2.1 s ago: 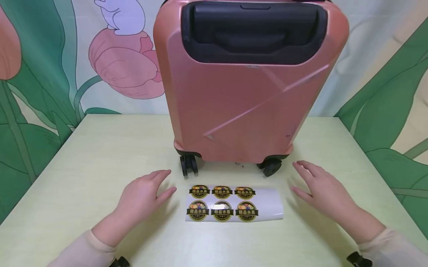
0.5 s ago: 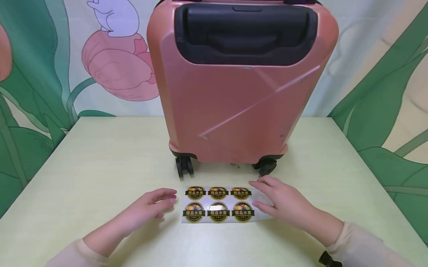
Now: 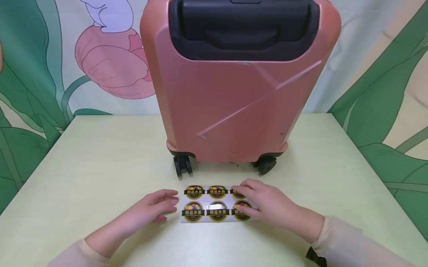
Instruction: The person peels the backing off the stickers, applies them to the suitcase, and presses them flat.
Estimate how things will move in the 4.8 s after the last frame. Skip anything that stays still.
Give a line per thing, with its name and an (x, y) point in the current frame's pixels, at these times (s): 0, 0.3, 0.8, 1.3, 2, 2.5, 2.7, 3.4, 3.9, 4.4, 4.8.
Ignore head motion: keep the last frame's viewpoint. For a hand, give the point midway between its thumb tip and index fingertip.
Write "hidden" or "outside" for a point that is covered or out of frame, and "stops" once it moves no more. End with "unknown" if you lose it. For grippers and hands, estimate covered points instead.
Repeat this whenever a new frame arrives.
white sticker backing sheet: (230, 204) (230, 204) (230, 204) (231, 204) (234, 202) (234, 202) (234, 202) (235, 198) (235, 194) (237, 194) (239, 195)
round black and gold fruit sticker: (193, 211) (193, 211) (193, 211) (194, 210) (197, 207) (198, 207) (198, 207) (201, 201) (200, 197) (204, 197) (205, 197)
left hand: (181, 192) (182, 191) (183, 191) (183, 188) (184, 185) (185, 184) (185, 184) (196, 205) (196, 202) (200, 202) (202, 201)
right hand: (233, 193) (229, 196) (223, 200) (215, 206) (206, 205) (207, 202) (207, 201) (209, 197) (206, 197) (202, 200) (203, 199)

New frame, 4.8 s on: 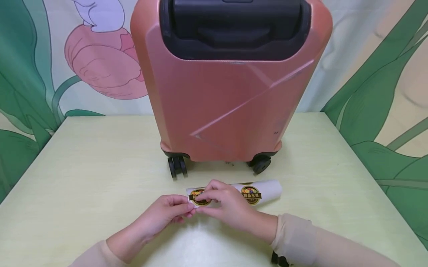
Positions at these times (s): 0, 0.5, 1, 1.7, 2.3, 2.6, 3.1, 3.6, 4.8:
round black and gold fruit sticker: (200, 197) (200, 197) (201, 196) (200, 197) (200, 197) (199, 196) (198, 197) (200, 194) (205, 186)
right hand: (197, 200) (198, 199) (198, 198) (197, 199) (198, 198) (197, 198) (198, 197) (201, 192) (209, 178)

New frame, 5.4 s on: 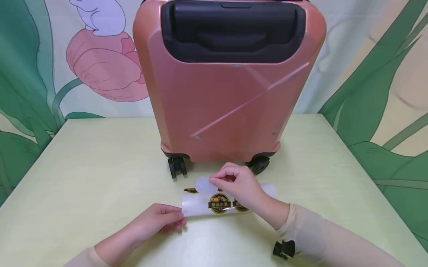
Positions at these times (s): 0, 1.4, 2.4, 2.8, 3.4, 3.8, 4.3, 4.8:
round black and gold fruit sticker: (207, 185) (212, 177) (213, 172) (215, 168) (210, 166) (208, 161) (206, 151) (204, 135)
left hand: (188, 209) (201, 181) (205, 174) (207, 174) (201, 170) (199, 165) (197, 155) (181, 135)
right hand: (211, 178) (214, 173) (213, 174) (214, 175) (222, 164) (220, 161) (219, 152) (218, 139)

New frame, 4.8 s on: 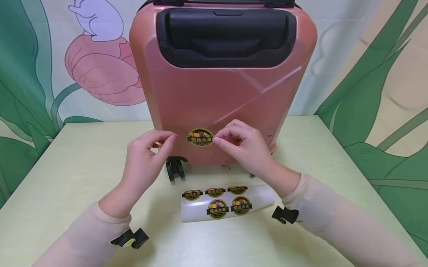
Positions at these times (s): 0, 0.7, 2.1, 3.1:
round black and gold fruit sticker: (201, 137) (191, 109) (175, 92) (174, 88)
left hand: (178, 138) (157, 108) (157, 88) unknown
right hand: (215, 141) (208, 118) (194, 102) (193, 98)

